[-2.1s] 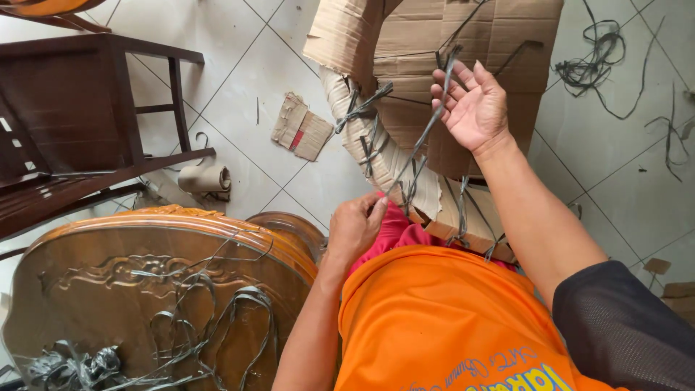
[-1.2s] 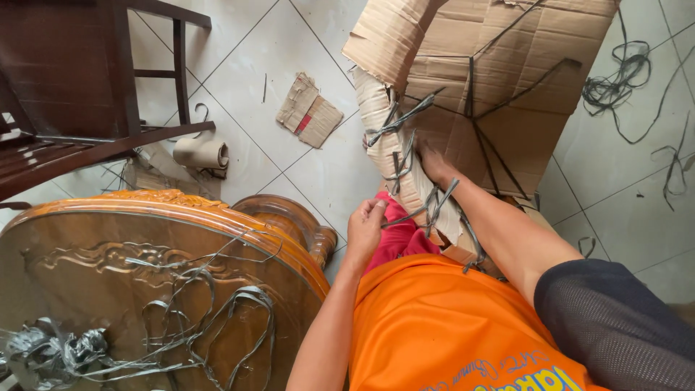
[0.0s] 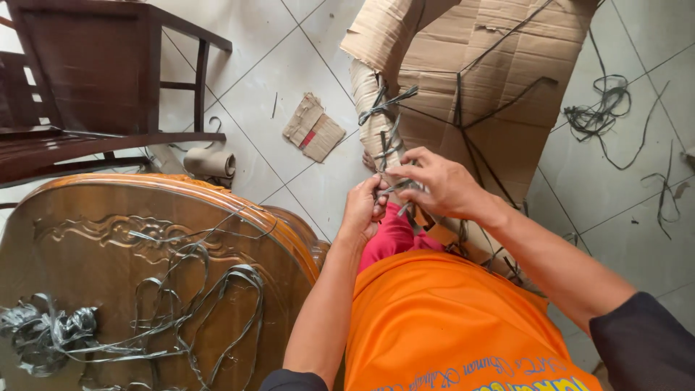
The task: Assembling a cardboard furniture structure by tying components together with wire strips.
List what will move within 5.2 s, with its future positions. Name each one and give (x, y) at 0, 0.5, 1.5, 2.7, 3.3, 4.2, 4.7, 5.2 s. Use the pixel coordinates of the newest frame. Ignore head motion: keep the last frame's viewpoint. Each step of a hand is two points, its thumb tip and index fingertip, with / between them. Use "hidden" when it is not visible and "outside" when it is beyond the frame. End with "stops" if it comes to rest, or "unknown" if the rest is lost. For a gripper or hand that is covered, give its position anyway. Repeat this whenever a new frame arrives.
dark gray plastic tying strip: (397, 188) (415, 189) (399, 176) (402, 164) (412, 178) (398, 164) stops
left hand: (378, 175)/(386, 185) (377, 187)/(385, 195) (393, 176)/(392, 173) (390, 185)/(387, 161) (406, 175)/(407, 174) (401, 165)/(406, 175) (392, 160)/(395, 172) (396, 160)/(400, 171)
right hand: (400, 188)/(392, 169) (413, 154)/(416, 154) (395, 172)/(394, 188) (407, 153)/(404, 171) (411, 142)/(407, 158) (405, 164)/(398, 153) (407, 174)/(404, 159) (403, 183)/(394, 162)

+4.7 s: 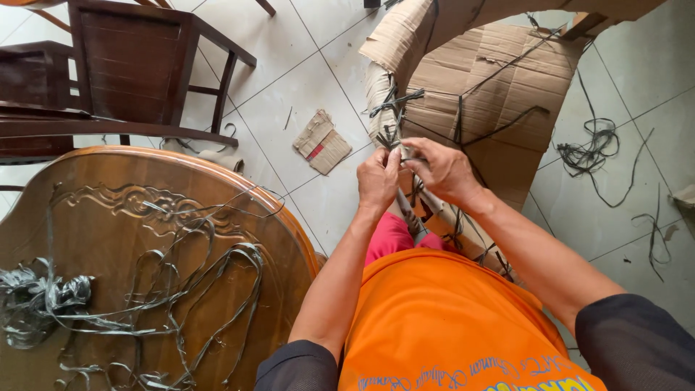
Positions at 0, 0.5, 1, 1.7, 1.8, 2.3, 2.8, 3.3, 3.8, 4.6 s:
dark gray plastic tying strip: (395, 149) (396, 152) (397, 151) (408, 161) (400, 158) (409, 166) (403, 161) (404, 164) (399, 171) (397, 171)
left hand: (395, 150)/(396, 163) (398, 151)/(402, 164) (395, 148)/(399, 160) (398, 150)/(403, 164) (397, 152)/(401, 166) (398, 151)/(402, 165) (396, 152)/(400, 166) (397, 148)/(399, 162) (388, 150)/(388, 142) (398, 178)/(394, 186)
right hand: (408, 160)/(406, 146) (404, 166)/(397, 147) (403, 165)/(402, 142) (429, 155)/(418, 132) (408, 168)/(400, 144) (420, 163)/(430, 164) (405, 171)/(396, 142) (402, 170)/(404, 148) (403, 173)/(411, 176) (399, 169)/(403, 174)

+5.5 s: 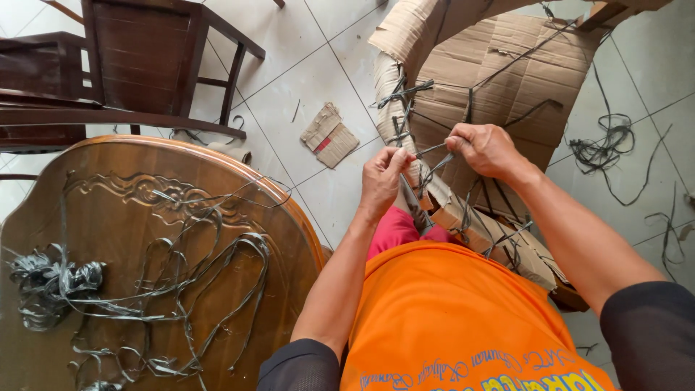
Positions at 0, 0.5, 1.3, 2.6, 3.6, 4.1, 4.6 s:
dark gray plastic tying strip: (427, 152) (422, 160) (415, 150) (411, 155) (412, 162) (414, 161) (414, 154)
left hand: (406, 152)/(412, 151) (419, 152)/(416, 156) (413, 150)/(415, 150) (409, 161)/(396, 133) (420, 167)/(407, 161) (406, 162)/(400, 169) (380, 171)/(378, 170)
right hand: (447, 140)/(451, 147) (423, 122)/(429, 124) (419, 135)/(420, 149) (414, 154)/(408, 149) (414, 161)/(414, 164) (416, 153)/(423, 152) (404, 187)/(426, 144)

